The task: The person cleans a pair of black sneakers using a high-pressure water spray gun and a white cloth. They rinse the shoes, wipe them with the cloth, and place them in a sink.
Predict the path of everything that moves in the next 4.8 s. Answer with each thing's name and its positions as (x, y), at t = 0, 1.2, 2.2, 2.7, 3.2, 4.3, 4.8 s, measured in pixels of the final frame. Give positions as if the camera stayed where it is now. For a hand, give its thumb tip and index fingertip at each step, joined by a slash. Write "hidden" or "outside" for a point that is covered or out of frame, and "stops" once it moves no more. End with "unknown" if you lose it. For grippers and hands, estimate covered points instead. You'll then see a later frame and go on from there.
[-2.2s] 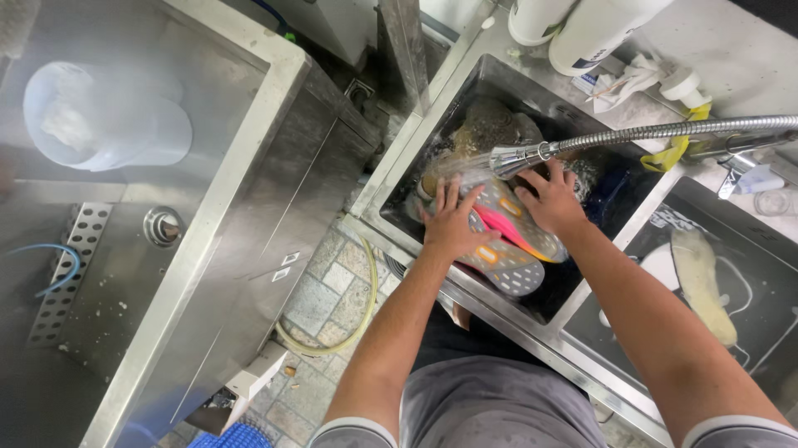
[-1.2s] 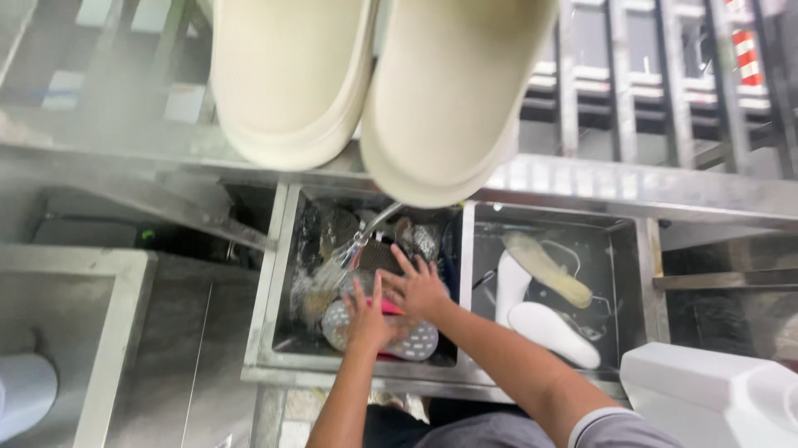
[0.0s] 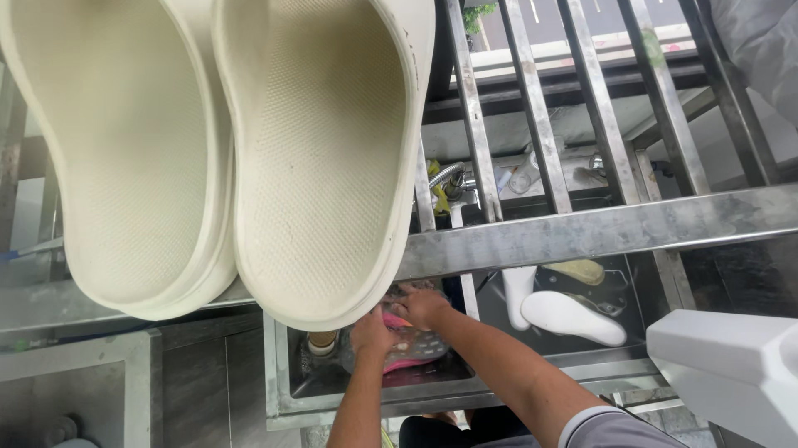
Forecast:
black sneaker with white stripes: hidden hidden hidden (743, 347) (743, 347) (765, 331) (785, 314)
grey-soled sneaker with pink and orange edge: (405, 314) (409, 276) stops
grey-soled sneaker with pink and orange edge: (397, 347) (396, 347) (408, 313) stops
left hand: (406, 337)/(376, 295) (373, 351)/(363, 336) outside outside outside outside outside
right hand: (393, 310)/(389, 301) (503, 328)/(500, 315) outside outside (787, 442)/outside outside outside

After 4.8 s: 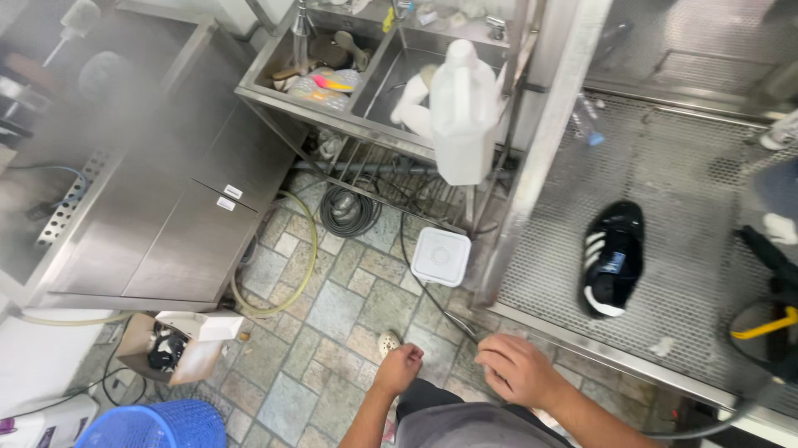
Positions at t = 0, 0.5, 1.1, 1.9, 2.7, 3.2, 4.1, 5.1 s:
black sneaker with white stripes: (612, 259) (612, 259) (612, 259) (612, 259) (612, 259) (645, 248) (644, 262) (611, 218)
black pressure spray gun with yellow trigger: (776, 286) (776, 286) (776, 286) (776, 286) (776, 286) (776, 286) outside outside
left hand: (419, 362)/(420, 355) (336, 298)/(337, 297) (336, 253)/(336, 255) (328, 233)/(327, 235) (454, 350)/(459, 345) (670, 285)/(671, 255) (711, 323)/(686, 302) (625, 229)/(617, 227)
right hand: (487, 367)/(482, 357) (380, 225)/(378, 212) (416, 86)/(425, 68) (416, 61)/(429, 46) (490, 428)/(509, 423) (631, 338)/(674, 320) (784, 349)/outside (758, 351)/(745, 350)

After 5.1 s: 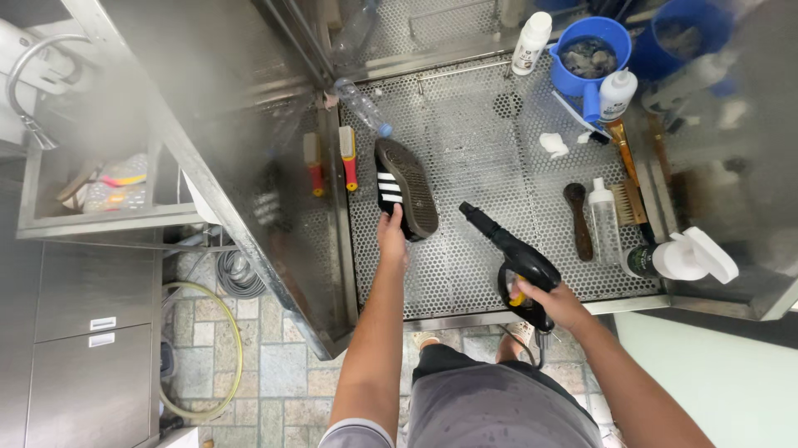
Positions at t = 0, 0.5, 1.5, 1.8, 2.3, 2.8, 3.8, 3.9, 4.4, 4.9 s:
black sneaker with white stripes: (404, 188) (404, 185) (420, 184) (420, 184) (416, 182) (415, 190) (396, 220) (397, 219) (403, 224) (408, 218)
black pressure spray gun with yellow trigger: (521, 259) (566, 250) (553, 322) (549, 295) (540, 286) (565, 281) (566, 277) (566, 276) (572, 276) (563, 290)
left hand: (396, 205)/(396, 203) (405, 203)/(400, 197) (425, 204)/(429, 215) (425, 207)/(430, 218) (425, 207)/(428, 211) (426, 220)/(415, 215) (409, 224)/(409, 211) (408, 223)/(408, 210) (414, 229)/(416, 217) (421, 216)/(422, 217)
right hand: (520, 283)/(515, 283) (561, 266)/(573, 291) (547, 343)/(559, 365) (546, 317)/(562, 345) (533, 302)/(550, 329) (557, 303)/(553, 316) (566, 295)/(561, 308) (564, 296)/(559, 309) (567, 297)/(563, 308) (557, 312)/(553, 325)

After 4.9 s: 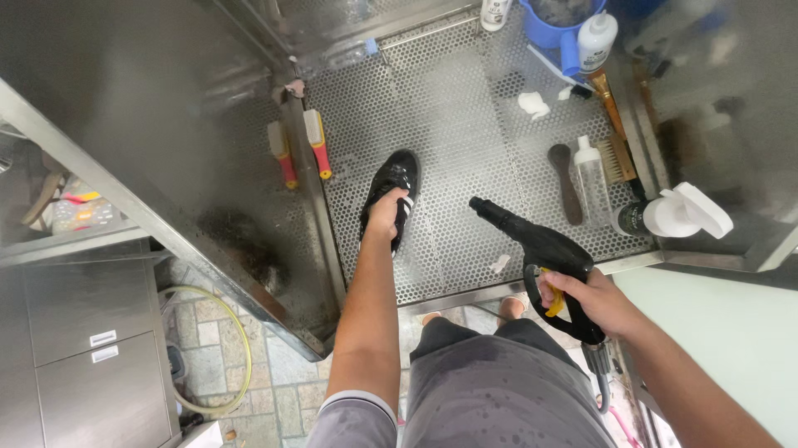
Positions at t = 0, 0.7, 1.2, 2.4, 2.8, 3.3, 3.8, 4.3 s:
black sneaker with white stripes: (393, 195) (393, 198) (392, 197) (391, 197) (391, 196) (393, 196) (394, 206) (407, 208)
black pressure spray gun with yellow trigger: (549, 253) (532, 250) (528, 246) (519, 245) (516, 243) (515, 242) (536, 235) (547, 246)
right hand: (549, 275)/(546, 288) (530, 273)/(539, 290) (523, 267)/(535, 287) (516, 261)/(527, 282) (510, 259)/(527, 285) (507, 257)/(522, 281) (525, 252)/(529, 270) (540, 272)/(537, 273)

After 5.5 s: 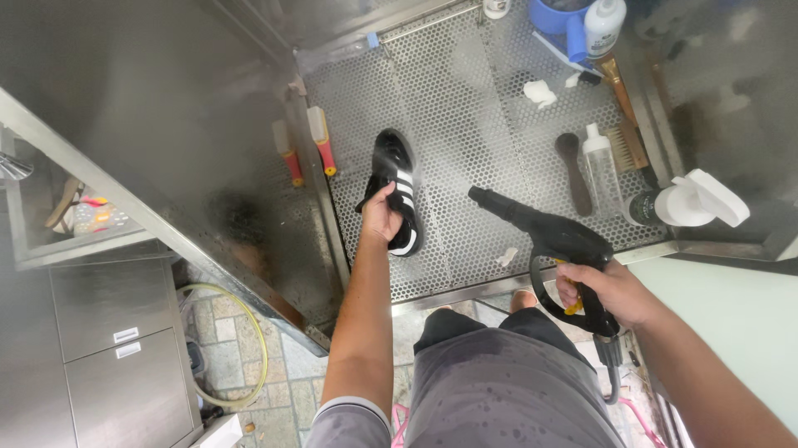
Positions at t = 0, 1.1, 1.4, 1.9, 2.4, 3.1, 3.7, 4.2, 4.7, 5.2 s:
black sneaker with white stripes: (394, 190) (401, 194) (419, 193) (425, 193) (420, 196) (410, 141) (418, 135) (421, 136) (415, 147) (403, 195)
black pressure spray gun with yellow trigger: (564, 243) (593, 235) (563, 245) (562, 247) (582, 229) (558, 261) (554, 254) (566, 227) (569, 214) (563, 198)
left hand: (392, 183)/(396, 177) (408, 195)/(410, 188) (430, 211)/(427, 198) (406, 188)/(417, 187) (382, 217)/(371, 202) (413, 178)/(391, 170) (416, 166)/(400, 155) (420, 166)/(406, 154) (405, 177)/(398, 162) (374, 240)/(374, 219)
right hand: (560, 267)/(570, 287) (588, 257)/(588, 272) (557, 276)/(552, 265) (559, 271)/(562, 282) (572, 260)/(568, 258) (553, 294)/(553, 291) (549, 279)/(552, 288) (559, 260)/(565, 265) (561, 241)/(557, 246) (573, 199)/(605, 169)

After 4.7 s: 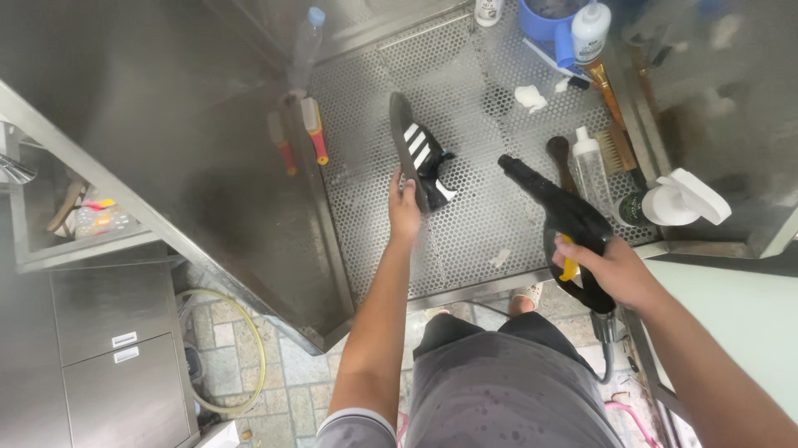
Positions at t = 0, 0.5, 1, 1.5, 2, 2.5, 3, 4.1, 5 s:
black sneaker with white stripes: (420, 152) (407, 199) (435, 188) (425, 174) (422, 184) (415, 174) (418, 175) (410, 184) (410, 216)
black pressure spray gun with yellow trigger: (572, 223) (562, 208) (554, 185) stops
left hand: (409, 181)/(403, 167) (377, 243)/(377, 222) (404, 243)/(399, 211) (403, 209)/(387, 174) (398, 189)/(384, 151) (405, 184)/(380, 140) (406, 195)/(383, 140) (398, 186)/(379, 151) (398, 217)/(377, 203)
right hand: (564, 249)/(560, 255) (576, 207)/(609, 179) (455, 192)/(460, 152) (437, 184)/(439, 147) (424, 183)/(427, 155) (429, 180)/(437, 157) (429, 180)/(441, 161) (482, 195)/(476, 180) (530, 149)/(534, 137)

